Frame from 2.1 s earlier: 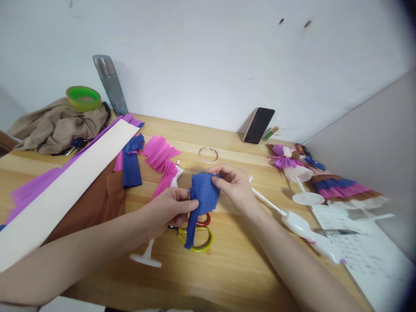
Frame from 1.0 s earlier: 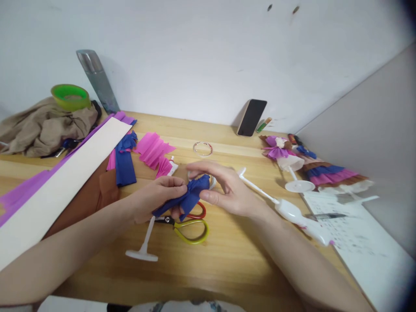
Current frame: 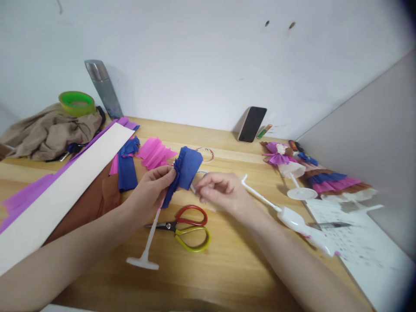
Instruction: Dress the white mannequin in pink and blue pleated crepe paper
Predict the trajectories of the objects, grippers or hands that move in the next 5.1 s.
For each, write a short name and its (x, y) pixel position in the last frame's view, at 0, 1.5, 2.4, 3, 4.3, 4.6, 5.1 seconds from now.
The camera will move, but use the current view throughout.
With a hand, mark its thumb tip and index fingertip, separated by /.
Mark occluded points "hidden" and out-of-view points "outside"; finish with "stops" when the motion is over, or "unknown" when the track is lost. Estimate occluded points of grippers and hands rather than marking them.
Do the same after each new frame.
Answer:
blue pleated crepe paper piece: (185, 171) (178, 177) (183, 177) (183, 177) (183, 177) (183, 180) (195, 170)
left hand: (184, 171)/(177, 180) (185, 174)/(181, 177) (185, 178)/(184, 179) (187, 181)/(186, 182) (190, 183)/(188, 184) (191, 184)/(189, 185) (183, 174)/(172, 163)
right hand: (197, 188)/(198, 193) (194, 188)/(198, 188) (190, 191)/(189, 175) (193, 188)/(190, 178) (193, 188)/(195, 189) (190, 190)/(192, 189) (205, 179)/(206, 181)

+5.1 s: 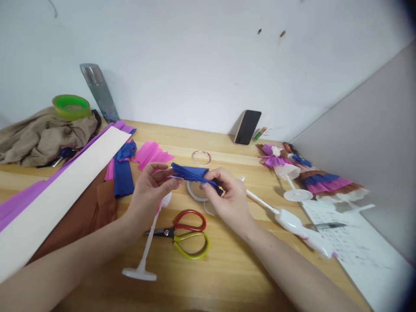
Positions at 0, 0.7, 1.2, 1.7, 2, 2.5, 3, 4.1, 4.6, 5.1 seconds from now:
blue pleated crepe paper piece: (193, 174) (193, 181) (192, 182) (190, 181) (189, 182) (189, 183) (189, 179) stops
left hand: (181, 179)/(170, 167) (189, 196)/(185, 175) (190, 194)/(184, 181) (188, 188)/(180, 181) (190, 191)/(179, 182) (190, 191)/(180, 185) (186, 188)/(182, 182) (182, 187)/(182, 179) (186, 189)/(184, 177) (180, 186)/(185, 180)
right hand: (204, 183)/(205, 185) (206, 183)/(201, 183) (201, 185)/(201, 184) (196, 187)/(204, 185) (197, 190)/(205, 191) (196, 191)/(204, 192) (196, 190)/(205, 194) (200, 186)/(194, 179) (199, 187)/(196, 178) (201, 185)/(195, 181)

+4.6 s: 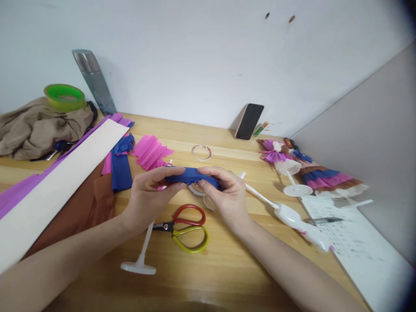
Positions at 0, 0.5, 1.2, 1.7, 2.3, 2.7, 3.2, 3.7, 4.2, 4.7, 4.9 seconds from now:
left hand: (186, 183)/(184, 172) (180, 180)/(185, 174) (184, 185)/(189, 173) (182, 184)/(183, 169) (181, 180)/(183, 178) (182, 181)/(185, 172) (180, 178)/(185, 173) (182, 179)/(186, 177) (178, 180)/(181, 184) (183, 183)/(175, 181) (182, 182)/(175, 181)

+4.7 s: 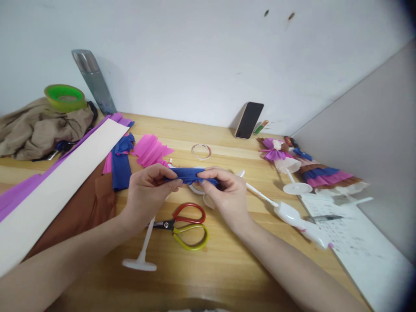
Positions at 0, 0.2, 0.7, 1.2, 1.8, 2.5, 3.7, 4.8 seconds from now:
left hand: (182, 181)/(175, 180) (182, 181)/(174, 180) (181, 181)/(174, 179) (180, 179)/(178, 170) (182, 180)/(180, 164) (185, 184)/(183, 167) (178, 177)/(185, 176) (182, 181)/(180, 178)

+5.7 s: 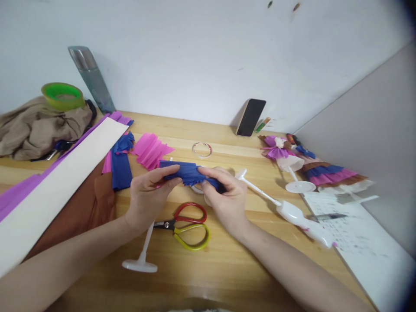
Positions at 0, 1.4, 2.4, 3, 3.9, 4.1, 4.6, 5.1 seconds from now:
left hand: (180, 178)/(179, 168) (180, 177)/(178, 166) (185, 184)/(183, 177) (174, 178)/(184, 173) (180, 179)/(185, 176) (180, 177)/(184, 174) (179, 178)/(184, 181) (198, 204)/(193, 175)

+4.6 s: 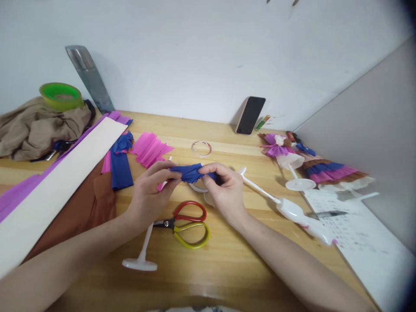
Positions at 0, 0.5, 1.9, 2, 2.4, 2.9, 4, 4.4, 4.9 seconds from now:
blue pleated crepe paper piece: (190, 173) (189, 179) (189, 173) (188, 171) (195, 163) (190, 165) (188, 172) stops
left hand: (177, 177)/(183, 179) (197, 203)/(192, 173) (180, 177)/(179, 181) (180, 177)/(173, 181) (184, 183)/(170, 145) (185, 181)/(184, 170) (182, 179)/(181, 171) stops
right hand: (204, 176)/(199, 175) (204, 179)/(197, 179) (203, 176)/(196, 177) (203, 175)/(196, 176) (212, 170)/(205, 169) (207, 173)/(200, 172) (201, 177)/(197, 180) (199, 179)/(195, 180) (198, 179)/(190, 173)

